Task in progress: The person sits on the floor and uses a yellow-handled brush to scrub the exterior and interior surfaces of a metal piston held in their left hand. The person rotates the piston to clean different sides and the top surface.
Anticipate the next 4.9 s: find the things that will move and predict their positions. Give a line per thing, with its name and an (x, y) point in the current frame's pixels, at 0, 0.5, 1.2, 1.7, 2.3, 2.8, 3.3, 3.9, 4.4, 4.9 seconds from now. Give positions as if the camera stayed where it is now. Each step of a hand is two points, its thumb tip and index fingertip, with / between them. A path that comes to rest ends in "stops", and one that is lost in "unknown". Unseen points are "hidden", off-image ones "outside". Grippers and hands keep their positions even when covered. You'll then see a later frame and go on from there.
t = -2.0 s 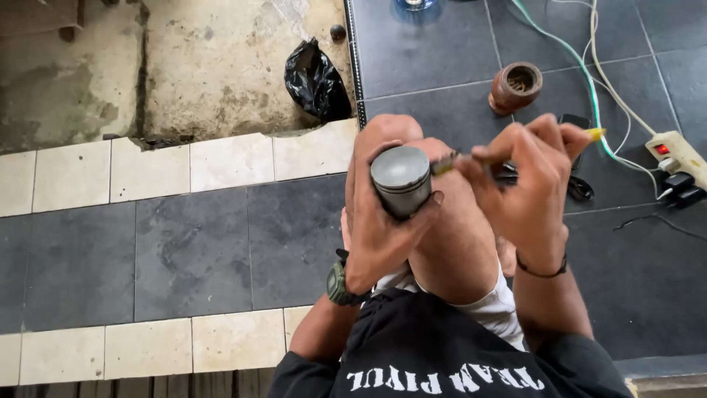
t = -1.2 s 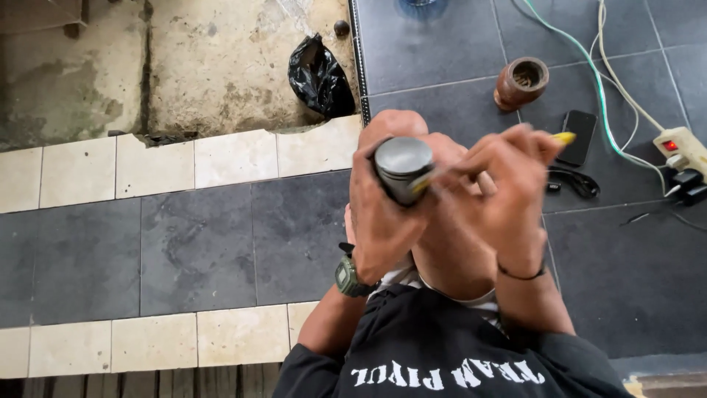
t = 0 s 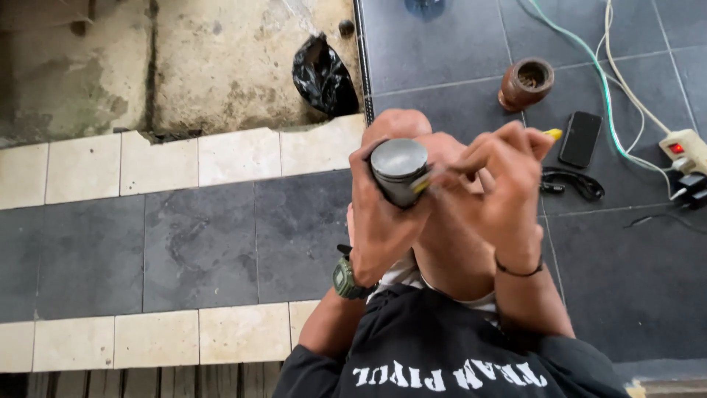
metal piston: (400, 171) (403, 176) (402, 179) (402, 179) (396, 185) (374, 175) (389, 169) (392, 177) (393, 191) (390, 196)
yellow-handled brush: (486, 160) (477, 164) (464, 152) (467, 162) (463, 140) (480, 136) (503, 129) (475, 165) (465, 220) (461, 224)
left hand: (433, 182)/(384, 143) (436, 186)/(392, 146) (442, 195)/(399, 134) (431, 195)/(404, 142) (433, 200)/(415, 145) (399, 182)/(379, 142) (401, 176)/(379, 126) (421, 215)/(374, 135) (425, 235)/(385, 144) (422, 241)/(389, 150)
right hand: (428, 172)/(459, 174) (427, 183)/(454, 180) (440, 161)/(464, 157) (429, 181)/(453, 172) (441, 138)/(461, 139) (489, 134)/(479, 128) (520, 123)/(501, 122) (482, 171)/(481, 143) (449, 218)/(434, 218) (444, 225)/(431, 229)

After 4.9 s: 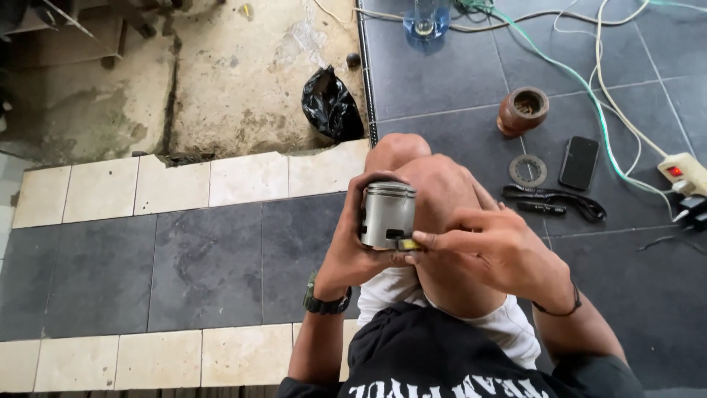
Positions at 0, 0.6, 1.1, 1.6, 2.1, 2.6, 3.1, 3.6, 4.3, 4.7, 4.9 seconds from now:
metal piston: (388, 214) (385, 216) (388, 213) (378, 210) (382, 214) (381, 222) (368, 228) (371, 231) (435, 207) (481, 179) (509, 184)
yellow-handled brush: (455, 241) (464, 226) (467, 223) (468, 216) (460, 238) (457, 249) (449, 250) (466, 252) (567, 193) (525, 148) (540, 172)
left hand: (418, 257)/(387, 172) (418, 254)/(381, 170) (421, 249)/(376, 166) (408, 233)/(365, 159) (407, 236)/(372, 169) (410, 243)/(378, 185) (402, 247)/(362, 192) (404, 253)/(363, 192) (460, 232)/(426, 163) (517, 204)/(473, 139) (528, 211)/(507, 145)
right hand: (439, 242)/(427, 245) (441, 233)/(418, 229) (443, 230)/(422, 225) (447, 225)/(438, 223) (434, 252)/(426, 252) (440, 253)/(401, 250) (431, 259)/(393, 250) (433, 278)/(395, 261) (508, 243)/(482, 210) (500, 210)/(484, 106) (497, 194)/(495, 132)

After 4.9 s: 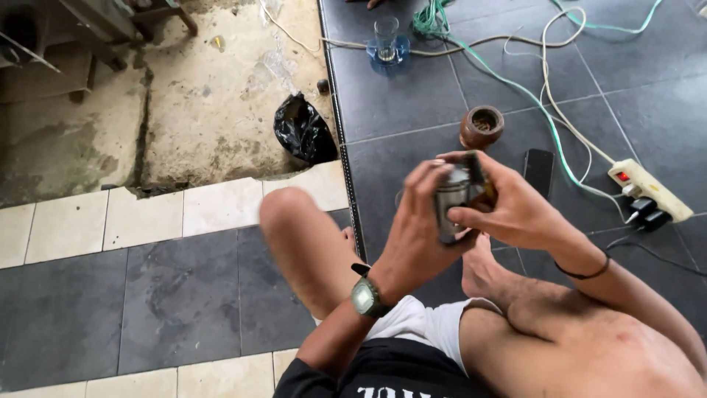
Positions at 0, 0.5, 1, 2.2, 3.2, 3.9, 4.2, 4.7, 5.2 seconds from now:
metal piston: (454, 201) (497, 165) (443, 192) (524, 160) (488, 177) (477, 190) (474, 192) (462, 195) (459, 199)
yellow-handled brush: (482, 188) (539, 172) (483, 183) (620, 179) (567, 206) (542, 222) (541, 221) (544, 204) (528, 230)
left hand: (475, 225)/(445, 166) (409, 315)/(414, 319) (413, 170)/(452, 155) (507, 147)/(522, 128) (465, 161)/(487, 152) (463, 172)/(474, 161) (460, 176)/(472, 167) (443, 178)/(457, 167) (442, 182)/(457, 172)
right hand: (445, 211)/(440, 153) (501, 175)/(506, 126) (441, 214)/(446, 163) (568, 175)/(585, 183) (533, 200)/(536, 206) (517, 225)/(500, 227) (511, 247)/(495, 214) (537, 222)/(502, 204) (513, 227)/(491, 221)

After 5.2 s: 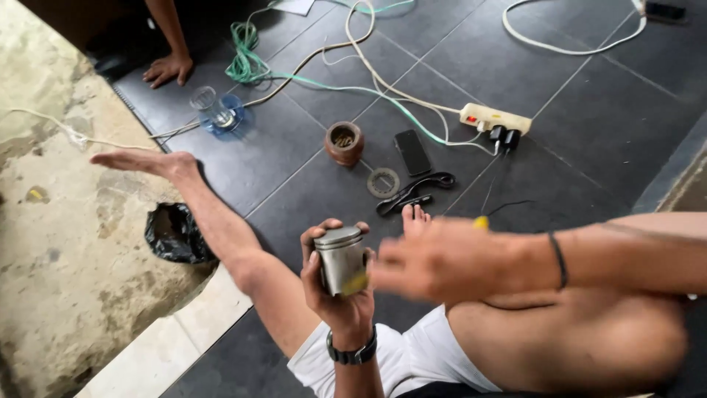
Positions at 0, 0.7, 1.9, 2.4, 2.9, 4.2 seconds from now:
metal piston: (341, 261) (354, 252) (352, 245) (350, 249) (342, 251) (322, 258)
yellow-handled brush: (414, 253) (424, 245) (419, 244) (420, 230) (420, 219) (409, 224)
left hand: (315, 256)/(324, 235) (328, 245)/(338, 225) (325, 236)/(334, 219) (327, 243)/(335, 226) (313, 247)/(328, 230) (282, 309)/(322, 234)
right hand: (401, 257)/(379, 264) (406, 250)/(392, 255) (389, 277)/(396, 264) (379, 271)/(381, 243) (394, 233)/(390, 232) (378, 235)/(376, 238)

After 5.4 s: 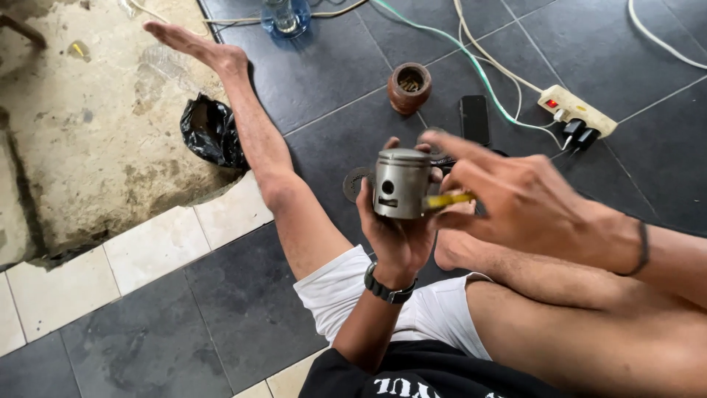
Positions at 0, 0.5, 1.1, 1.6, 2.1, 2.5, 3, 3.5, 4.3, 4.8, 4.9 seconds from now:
metal piston: (401, 184) (403, 187) (407, 187) (411, 188) (415, 191) (415, 193) (407, 197) (408, 197) (412, 192) stops
yellow-handled brush: (464, 198) (489, 199) (497, 192) (505, 153) (505, 153) (494, 160) (497, 168) (512, 150) (514, 147) (515, 142) (487, 179)
left hand: (367, 179)/(398, 143) (374, 179)/(394, 150) (376, 180)/(396, 148) (385, 181)/(400, 152) (396, 178)/(409, 154) (396, 179)/(410, 156) (382, 181)/(400, 157) (384, 183)/(399, 158) (388, 178)/(405, 155) (389, 179)/(402, 155) (394, 179)/(409, 156)
right hand: (439, 218)/(455, 191) (452, 205)/(458, 209) (461, 202)/(466, 203) (447, 168)/(480, 162) (435, 192)/(469, 185) (428, 209)/(469, 192) (429, 215)/(467, 199) (439, 182)/(473, 183) (446, 169)/(478, 173) (430, 183)/(480, 168) (419, 229)/(456, 211)

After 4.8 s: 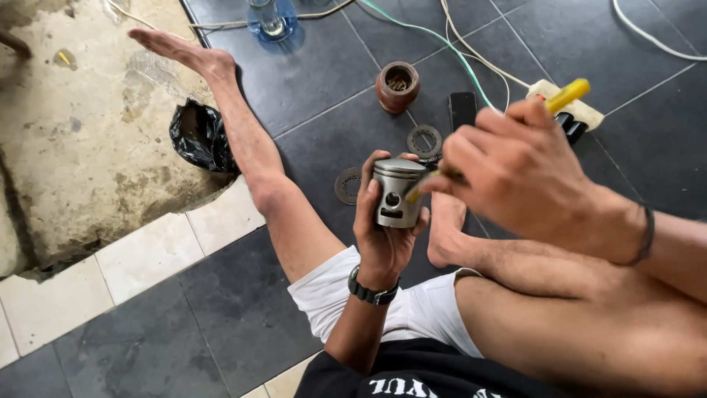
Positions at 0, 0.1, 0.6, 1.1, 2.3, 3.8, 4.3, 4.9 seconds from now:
metal piston: (398, 193) (402, 193) (399, 195) (396, 197) (402, 197) (425, 193) (421, 196) (427, 197)
yellow-handled brush: (497, 140) (471, 178) (494, 153) (501, 138) (481, 181) (536, 152) (529, 154) (544, 153)
left hand: (375, 181)/(388, 157) (380, 181)/(394, 158) (376, 184)/(388, 157) (368, 183)/(386, 155) (378, 181)/(398, 157) (400, 179)/(420, 154) (397, 180)/(418, 156) (403, 181)/(424, 159)
right hand: (415, 184)/(464, 167) (405, 230)/(442, 211) (433, 185)/(454, 188) (424, 181)/(472, 167) (427, 218)/(456, 210) (454, 185)/(508, 175) (453, 196)/(499, 180) (457, 197)/(503, 180)

